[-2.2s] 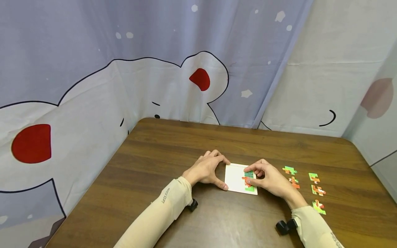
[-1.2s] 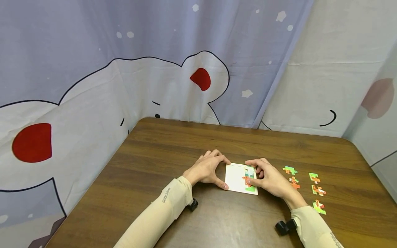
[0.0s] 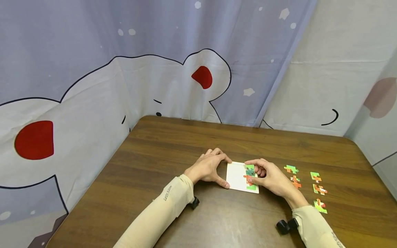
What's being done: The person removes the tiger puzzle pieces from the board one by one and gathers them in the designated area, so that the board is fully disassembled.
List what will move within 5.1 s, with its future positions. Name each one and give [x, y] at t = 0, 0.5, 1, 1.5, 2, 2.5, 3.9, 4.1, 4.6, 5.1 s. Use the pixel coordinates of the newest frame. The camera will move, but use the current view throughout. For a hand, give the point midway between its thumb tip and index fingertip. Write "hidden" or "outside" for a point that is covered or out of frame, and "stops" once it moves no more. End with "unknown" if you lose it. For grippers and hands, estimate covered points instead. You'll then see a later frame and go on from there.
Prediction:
green and teal corner puzzle piece: [250, 170] [251, 169] [254, 167] [273, 156] [280, 157] [276, 162] [274, 166] stops
right hand: [243, 171] [246, 169] [249, 166] [267, 157] [275, 156] [271, 162] [267, 166] [268, 166] [273, 154] [274, 147]

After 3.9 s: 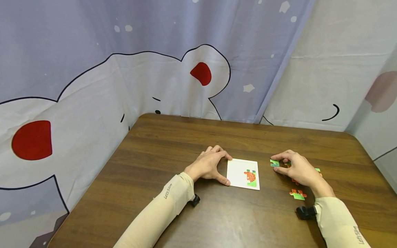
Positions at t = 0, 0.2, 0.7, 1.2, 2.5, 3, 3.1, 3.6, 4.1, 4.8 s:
right hand: [268, 163] [268, 163] [273, 151] [274, 144] [249, 167] [245, 173] stops

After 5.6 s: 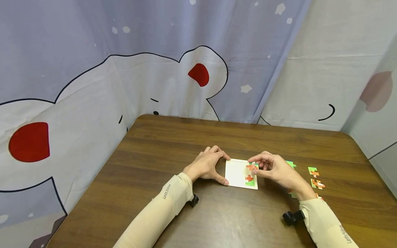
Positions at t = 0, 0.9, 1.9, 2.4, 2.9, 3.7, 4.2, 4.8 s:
orange edge puzzle piece: [252, 167] [280, 158] [275, 174] [274, 176] [274, 177] [274, 177] hidden hidden
right hand: [248, 166] [274, 158] [269, 172] [270, 171] [271, 164] [264, 152] [253, 160] [247, 169]

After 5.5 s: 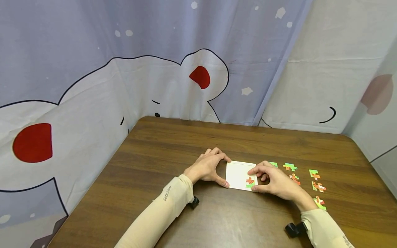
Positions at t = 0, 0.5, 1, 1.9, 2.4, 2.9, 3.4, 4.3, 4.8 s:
orange and green corner puzzle piece: [250, 183] [250, 183] [250, 182] [251, 182] [251, 181] [256, 173] [277, 165] [280, 183] [279, 191]
right hand: [246, 181] [246, 182] [247, 182] [246, 182] [247, 180] [254, 173] [273, 165] [276, 182] [274, 189]

